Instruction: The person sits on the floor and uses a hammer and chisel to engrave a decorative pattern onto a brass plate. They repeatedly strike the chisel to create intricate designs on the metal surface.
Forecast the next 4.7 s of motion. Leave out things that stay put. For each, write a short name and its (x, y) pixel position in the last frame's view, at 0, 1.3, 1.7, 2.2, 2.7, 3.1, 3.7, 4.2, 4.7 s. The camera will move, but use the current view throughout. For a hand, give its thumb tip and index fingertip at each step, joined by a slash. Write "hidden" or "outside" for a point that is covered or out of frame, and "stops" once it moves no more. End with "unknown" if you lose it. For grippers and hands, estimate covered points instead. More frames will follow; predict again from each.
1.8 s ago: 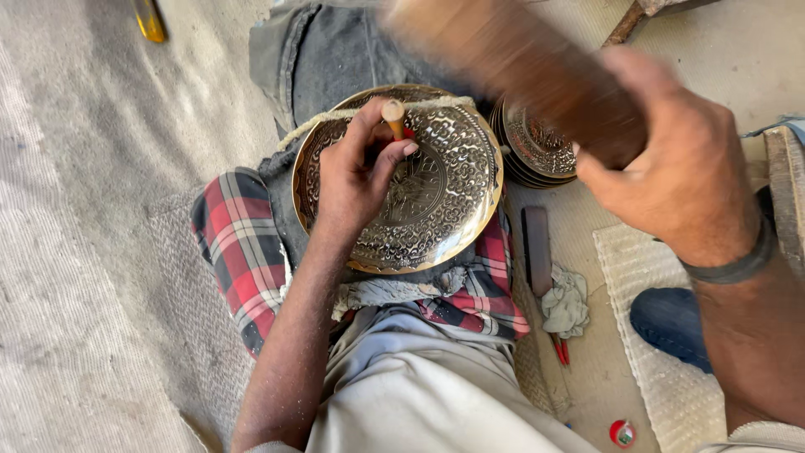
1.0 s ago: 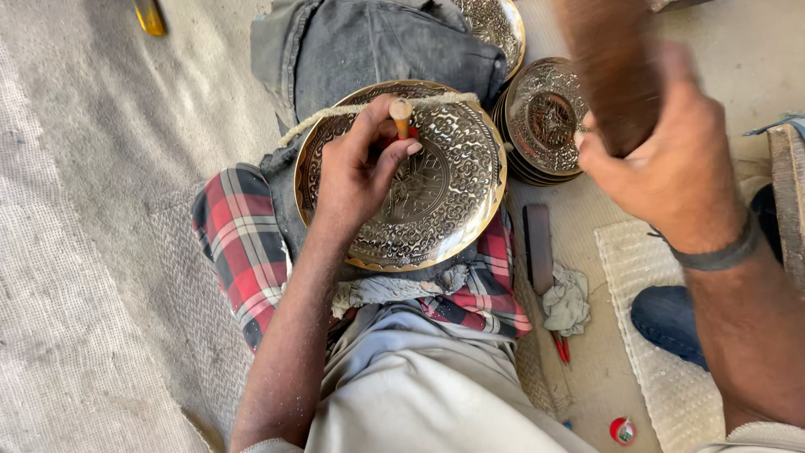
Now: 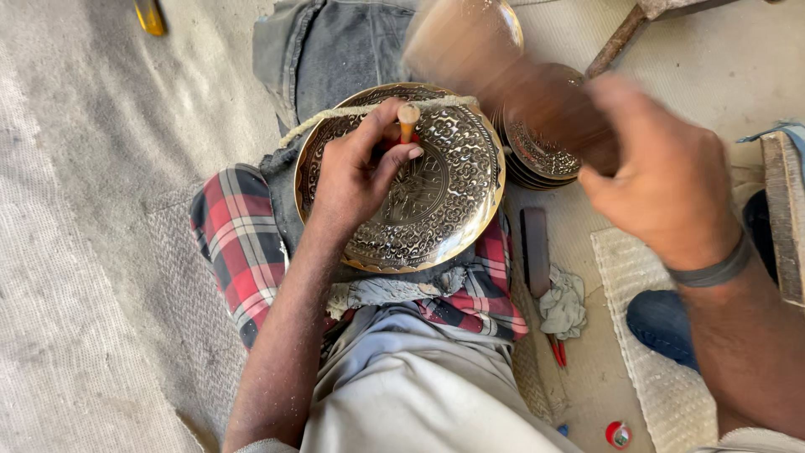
wooden mallet stick: (547, 107) (556, 99) (556, 148) (551, 107) (547, 109) (629, 87) (536, 124) (561, 143) (559, 169)
left hand: (412, 157)/(402, 115) (410, 155)/(398, 106) (414, 161)/(402, 111) (413, 159)/(401, 106) (415, 156)/(403, 102) (413, 155)/(404, 103) (418, 155)/(408, 106) (415, 154)/(408, 103) (421, 155)/(416, 104)
right hand: (581, 166)/(598, 84) (570, 163)/(593, 87) (585, 152)/(576, 110) (579, 158)/(596, 87) (575, 166)/(596, 84) (570, 153)/(613, 88) (569, 173)/(582, 106) (589, 155)/(581, 101) (523, 223)/(563, 181)

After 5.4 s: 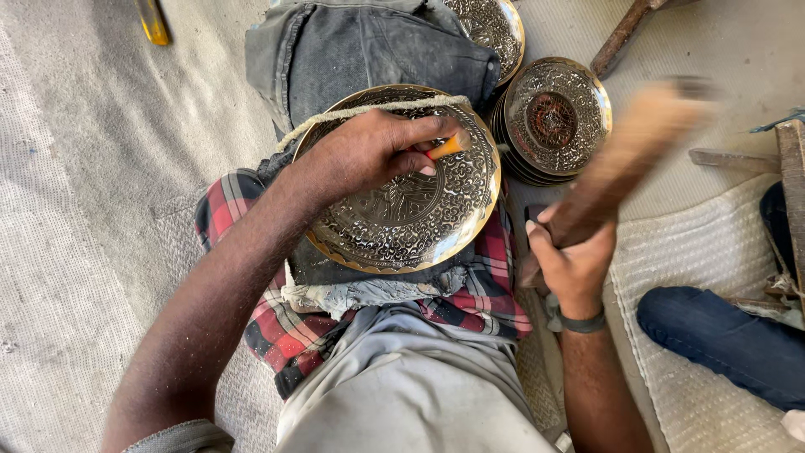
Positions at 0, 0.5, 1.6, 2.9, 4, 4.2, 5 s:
wooden mallet stick: (604, 182) (530, 187) (537, 172) (537, 173) (564, 190) (528, 183) (524, 155)
orange and red chisel: (440, 150) (445, 151) (446, 149) (446, 149) (420, 146) (418, 144) (414, 141)
left hand: (434, 170)/(459, 124) (437, 173)/(466, 127) (438, 171)/(465, 124) (435, 166)/(464, 125) (418, 173)/(427, 122) (416, 169)/(426, 121) (414, 169)/(418, 114)
right hand: (533, 222)/(566, 192) (537, 233)/(562, 198) (551, 212)/(574, 173) (545, 217)/(575, 174) (495, 243)/(537, 207) (514, 223)/(563, 168) (558, 203)/(563, 123)

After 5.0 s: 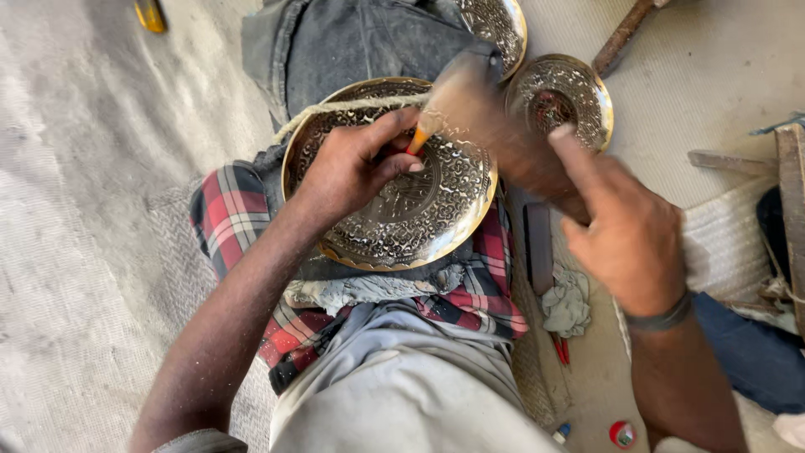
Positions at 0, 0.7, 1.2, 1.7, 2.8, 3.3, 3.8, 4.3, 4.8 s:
wooden mallet stick: (528, 157) (581, 133) (532, 147) (531, 150) (595, 107) (531, 146) (554, 167) (550, 134) (536, 162)
orange and red chisel: (418, 141) (417, 143) (420, 147) (422, 148) (402, 147) stops
left hand: (417, 169)/(422, 114) (420, 166)/(423, 112) (421, 167)/(427, 116) (421, 169)/(430, 120) (410, 171)/(399, 126) (411, 172)/(402, 127) (409, 176)/(402, 125) (411, 177)/(407, 127) (407, 175)/(409, 124)
right hand: (562, 206)/(570, 126) (560, 196)/(597, 121) (565, 196)/(582, 125) (552, 202)/(578, 128) (560, 183)/(578, 103) (564, 185)/(570, 109) (574, 195)/(575, 117) (570, 204)/(567, 126) (566, 220)/(568, 144)

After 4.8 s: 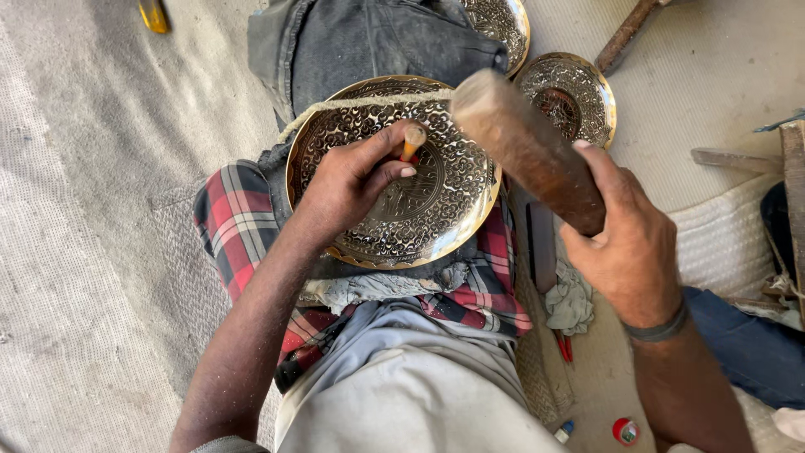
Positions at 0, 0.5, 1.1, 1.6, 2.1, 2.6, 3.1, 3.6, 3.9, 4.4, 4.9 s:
wooden mallet stick: (543, 161) (595, 204) (577, 192) (561, 169) (560, 105) (547, 124) (606, 90) (561, 111) (618, 74) (553, 102) (607, 67)
orange and red chisel: (409, 147) (219, 242) (234, 203) (416, 113) (432, 109) (438, 108) (429, 109) (423, 104) (416, 106) (414, 108) (407, 114)
left hand: (412, 172)/(415, 121) (218, 240)/(196, 216) (264, 206)/(218, 180) (424, 139)/(426, 79) (433, 133)/(437, 82) (435, 132)/(438, 82) (432, 137)/(432, 85) (427, 133)/(421, 82) (423, 135)/(418, 80) (417, 138)/(410, 84) (415, 141)/(409, 87)
right hand: (572, 220)/(577, 144) (512, 239)/(550, 206) (503, 239)/(541, 202) (521, 222)/(582, 170) (564, 167)/(616, 92) (575, 190)/(608, 105) (573, 174)/(627, 87) (589, 167)/(623, 73) (573, 162)/(611, 64) (592, 154)/(611, 59) (584, 163)/(599, 68)

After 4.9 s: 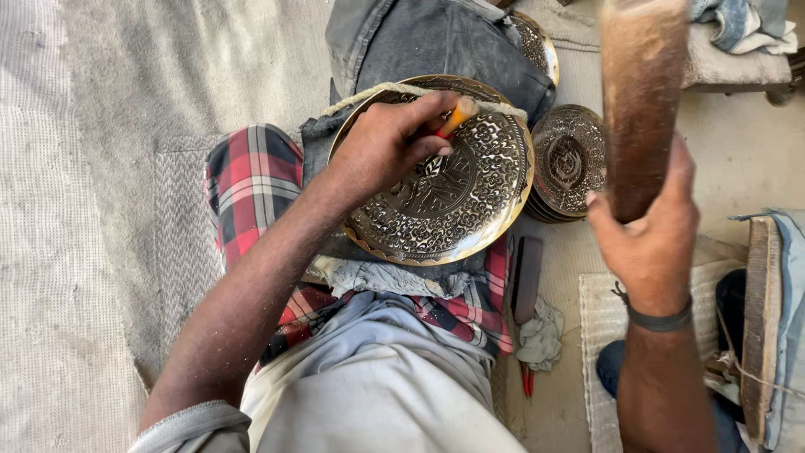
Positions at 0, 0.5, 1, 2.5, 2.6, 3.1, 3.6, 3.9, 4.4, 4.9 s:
wooden mallet stick: (639, 126) (523, 147) (474, 119) (543, 147) (478, 157) (539, 154) (511, 163) (620, 144) (587, 171) (605, 145)
orange and red chisel: (453, 121) (366, 131) hidden hidden hidden hidden hidden (437, 103) (483, 113) (492, 113)
left hand: (453, 148)/(462, 98) (389, 139)/(357, 111) (379, 145)/(352, 121) (386, 152)/(377, 144) (386, 157)/(384, 148) (393, 157)/(385, 147) (400, 155)/(389, 138) (447, 131)/(433, 75) (482, 140)/(498, 83) (485, 141)/(499, 95)
right hand: (596, 203)/(636, 125) (561, 205)/(564, 124) (509, 111)/(424, 68) (523, 147)/(442, 101) (527, 138)/(434, 96) (544, 162)/(463, 110) (558, 176)/(500, 127) (572, 207)/(627, 166) (569, 216)/(621, 181) (604, 190)/(646, 147)

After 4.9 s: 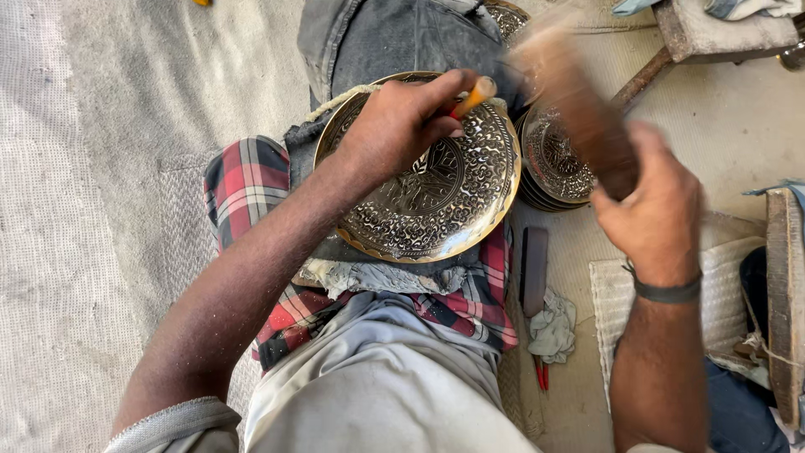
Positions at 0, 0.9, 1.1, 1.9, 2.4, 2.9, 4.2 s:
wooden mallet stick: (589, 123) (619, 142) (626, 144) (622, 150) (585, 164) (585, 153) (516, 127)
orange and red chisel: (468, 102) (471, 110) (471, 117) (473, 127) (476, 133) (471, 134) (257, 106)
left hand: (464, 131)/(472, 83) (465, 137)/(474, 92) (467, 142)/(476, 98) (464, 148)/(486, 105) (462, 149)/(486, 114) (458, 153)/(485, 116) (273, 105)/(241, 94)
right hand: (593, 171)/(631, 121) (592, 190)/(625, 146) (580, 194)/(613, 151) (568, 200)/(600, 163) (558, 202)/(603, 163) (556, 203)/(591, 164) (492, 188)/(525, 153)

